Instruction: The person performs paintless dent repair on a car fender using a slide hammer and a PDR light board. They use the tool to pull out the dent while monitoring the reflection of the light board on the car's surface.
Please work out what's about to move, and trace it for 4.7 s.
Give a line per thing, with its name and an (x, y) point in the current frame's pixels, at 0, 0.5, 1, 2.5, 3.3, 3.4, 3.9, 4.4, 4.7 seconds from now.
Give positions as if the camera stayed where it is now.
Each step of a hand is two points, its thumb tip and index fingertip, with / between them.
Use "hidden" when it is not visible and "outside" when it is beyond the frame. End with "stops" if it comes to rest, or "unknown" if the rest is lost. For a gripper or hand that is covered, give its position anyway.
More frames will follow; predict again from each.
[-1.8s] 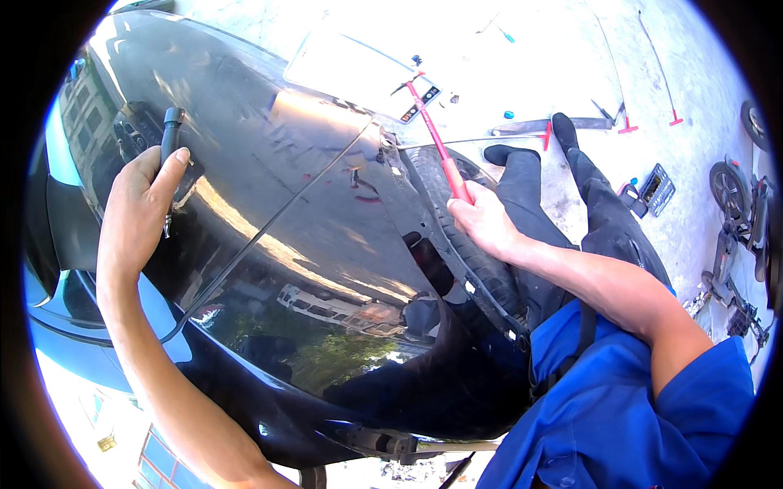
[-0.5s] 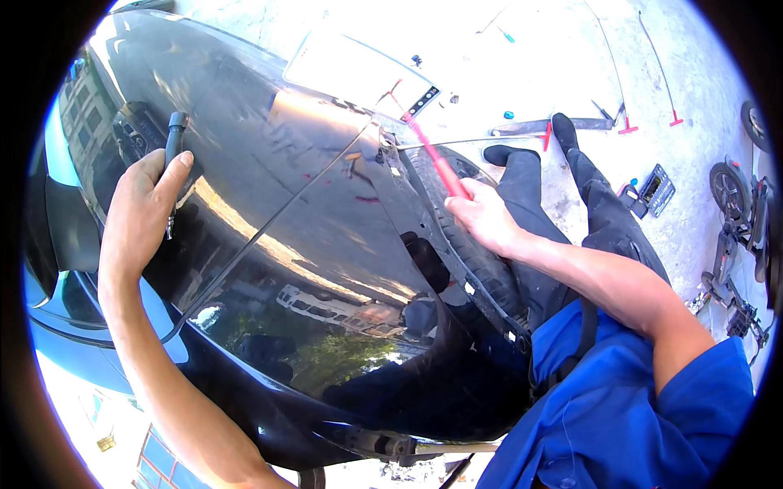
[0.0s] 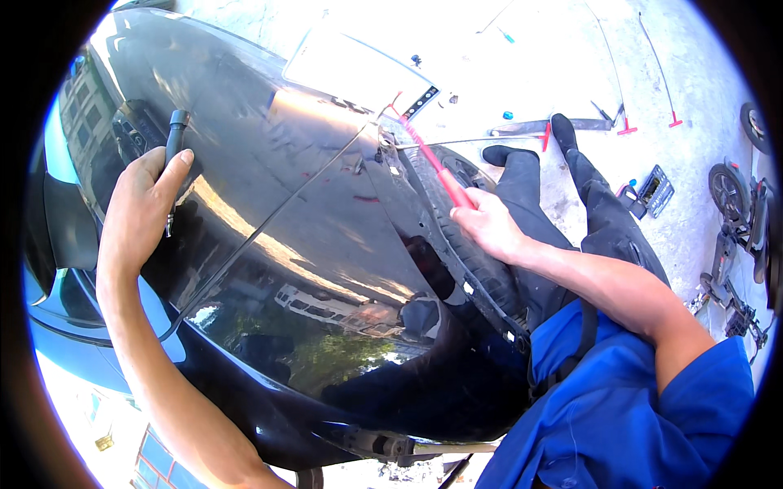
red-handled dent hammer: (428, 152) (431, 159) (431, 168) (448, 137) (445, 141) (429, 170) (437, 163) (449, 146) (442, 163)
right hand: (454, 212)/(461, 215) (459, 220)/(467, 223) (459, 224)/(466, 227) (456, 208)/(461, 213) (456, 215)/(464, 219) (456, 228)/(466, 232) (455, 217)/(464, 221) (461, 218)/(466, 222) (461, 224)/(467, 227)

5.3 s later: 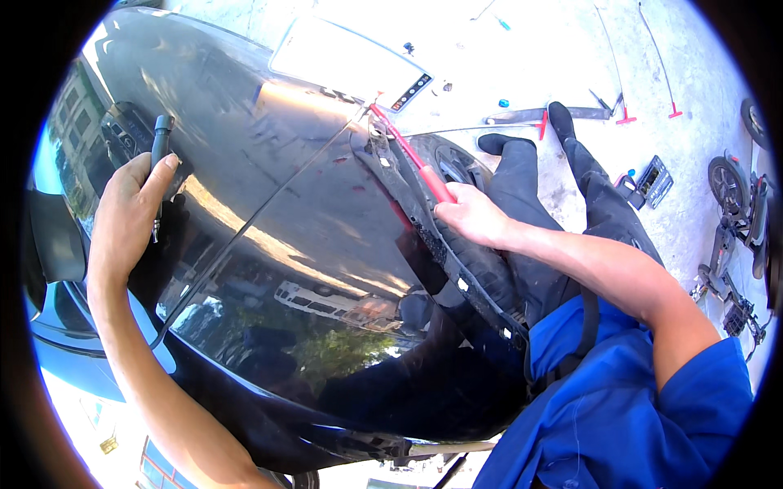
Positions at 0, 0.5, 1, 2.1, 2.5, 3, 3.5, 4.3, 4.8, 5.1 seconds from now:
red-handled dent hammer: (412, 154) (421, 153) (438, 132) (426, 156) (430, 152) (432, 141) (432, 147) (429, 155) (422, 160) (429, 151)
right hand: (439, 203)/(445, 205) (444, 209)/(448, 215) (452, 202)/(458, 207) (451, 220)/(460, 225) (446, 217)/(454, 221) (450, 212)/(457, 217) (453, 216)/(461, 220) (452, 218)/(458, 221) stops

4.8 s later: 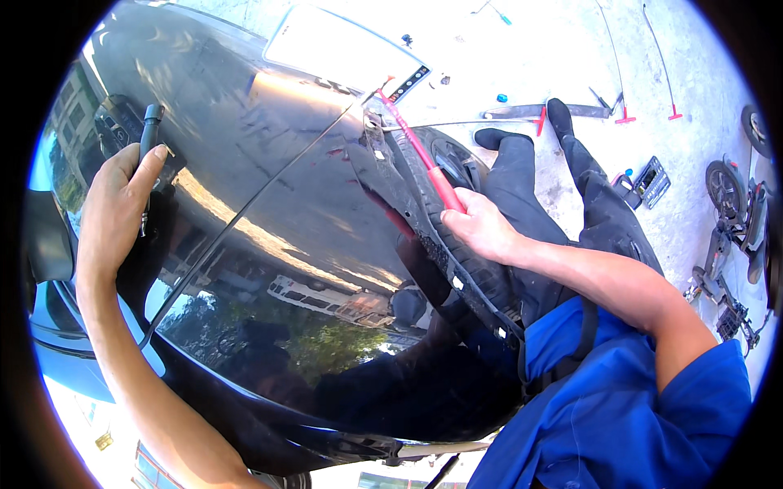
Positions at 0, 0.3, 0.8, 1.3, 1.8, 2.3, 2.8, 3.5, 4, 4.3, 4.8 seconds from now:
red-handled dent hammer: (421, 150) (428, 141) (421, 139) (410, 151) (421, 131) (426, 128) (416, 145) (425, 135) (425, 140) (426, 134) (415, 150)
right hand: (447, 216)/(455, 220) (445, 212)/(453, 217) (442, 203)/(450, 208) (437, 208)/(445, 211) (435, 191)/(440, 195) (445, 193)/(451, 199) (447, 207)/(455, 210) (445, 206)/(453, 210) (448, 207)/(456, 211) stops

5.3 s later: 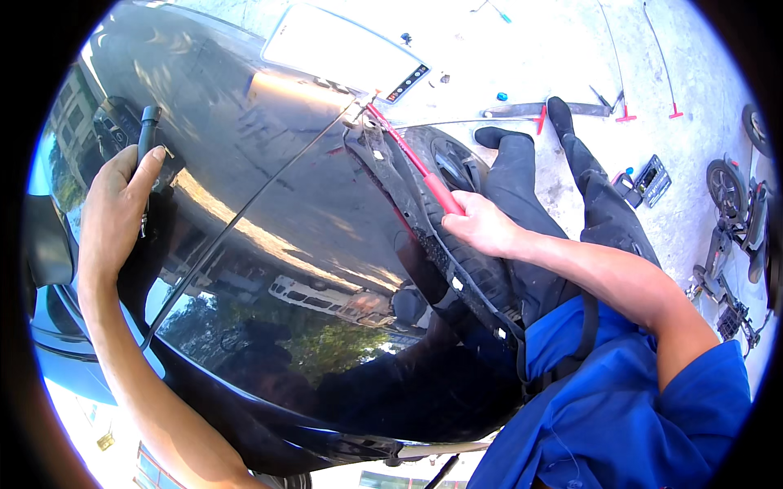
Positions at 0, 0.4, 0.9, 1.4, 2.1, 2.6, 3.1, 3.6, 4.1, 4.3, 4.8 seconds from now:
red-handled dent hammer: (415, 159) (422, 149) (415, 153) (414, 160) (431, 128) (424, 148) (430, 157) (435, 141) (433, 140) (430, 165) (446, 134)
black tap-down punch tool: (146, 141) (146, 141) (147, 144) (145, 145) (149, 136) (148, 135) (144, 134) (147, 139) (158, 208) (188, 233) (221, 224)
right hand: (448, 218)/(456, 219) (454, 211)/(462, 213) (450, 213)/(457, 214) (449, 211)/(456, 213) (451, 199)/(458, 201) (454, 206)/(460, 209) (452, 216)/(459, 219) (450, 208)/(456, 213) (450, 189)/(456, 193) (447, 209)/(452, 214) (454, 190)/(454, 196)

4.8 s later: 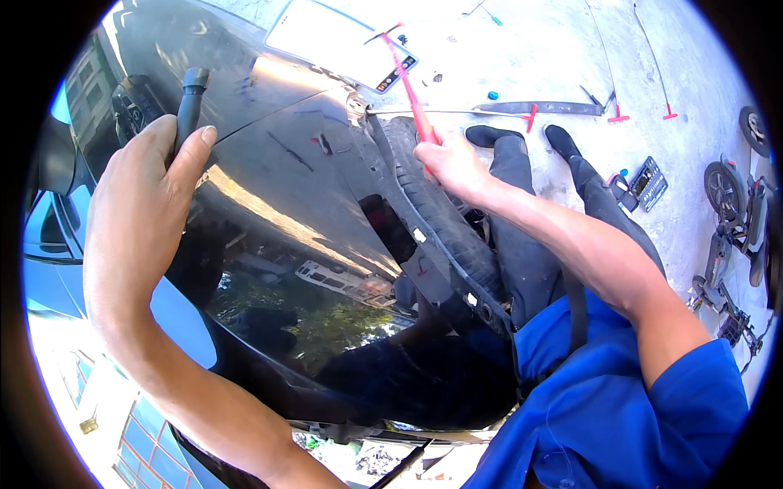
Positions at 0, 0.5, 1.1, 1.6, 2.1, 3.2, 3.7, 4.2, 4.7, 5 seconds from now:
red-handled dent hammer: (412, 98) (381, 132) (389, 126) (405, 111) (400, 81) (392, 89) (389, 97) (382, 123) (404, 91) (401, 90)
black tap-down punch tool: (188, 115) (166, 141) (167, 122) (176, 113) (175, 99) (184, 110) (180, 121) (183, 126) (186, 119) (187, 121)
left hand: (203, 124)/(172, 175) (184, 149)/(154, 202) (183, 133)/(155, 182) (189, 126)/(159, 174) (178, 127)/(155, 159) (191, 132)/(171, 167) (187, 136)/(166, 179) (193, 140)/(167, 184) stops
right hand: (420, 150)/(422, 159) (402, 179)/(409, 184) (408, 178)/(419, 184) (411, 166)/(418, 173) (405, 140)/(409, 146) (404, 150)/(410, 157) (406, 157)/(412, 161) (410, 171)/(413, 172) (412, 160)/(414, 164) (409, 153)/(414, 163)

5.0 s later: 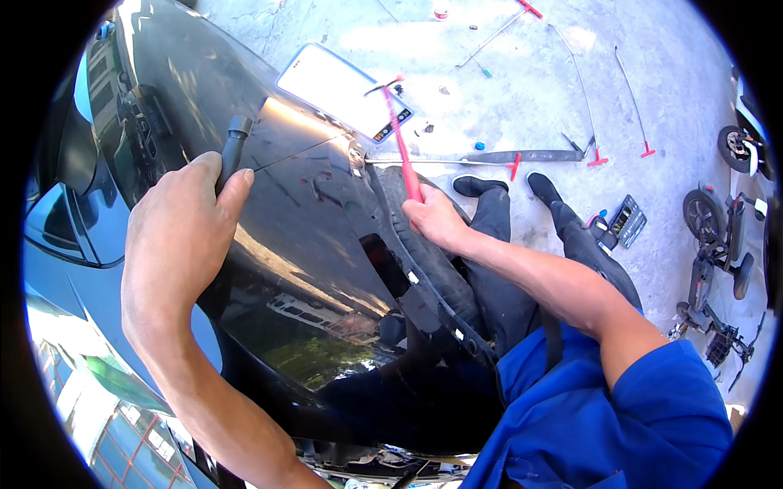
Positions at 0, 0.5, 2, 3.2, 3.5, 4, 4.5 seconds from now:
red-handled dent hammer: (403, 147) (399, 153) (393, 156) (396, 165) (411, 154) (408, 161) (395, 166)
right hand: (407, 204)/(410, 214) (413, 212)/(417, 218) (409, 217)/(413, 220) (415, 224)/(420, 227) (416, 224)/(420, 229) (421, 231)/(426, 234) (412, 219)/(416, 223)

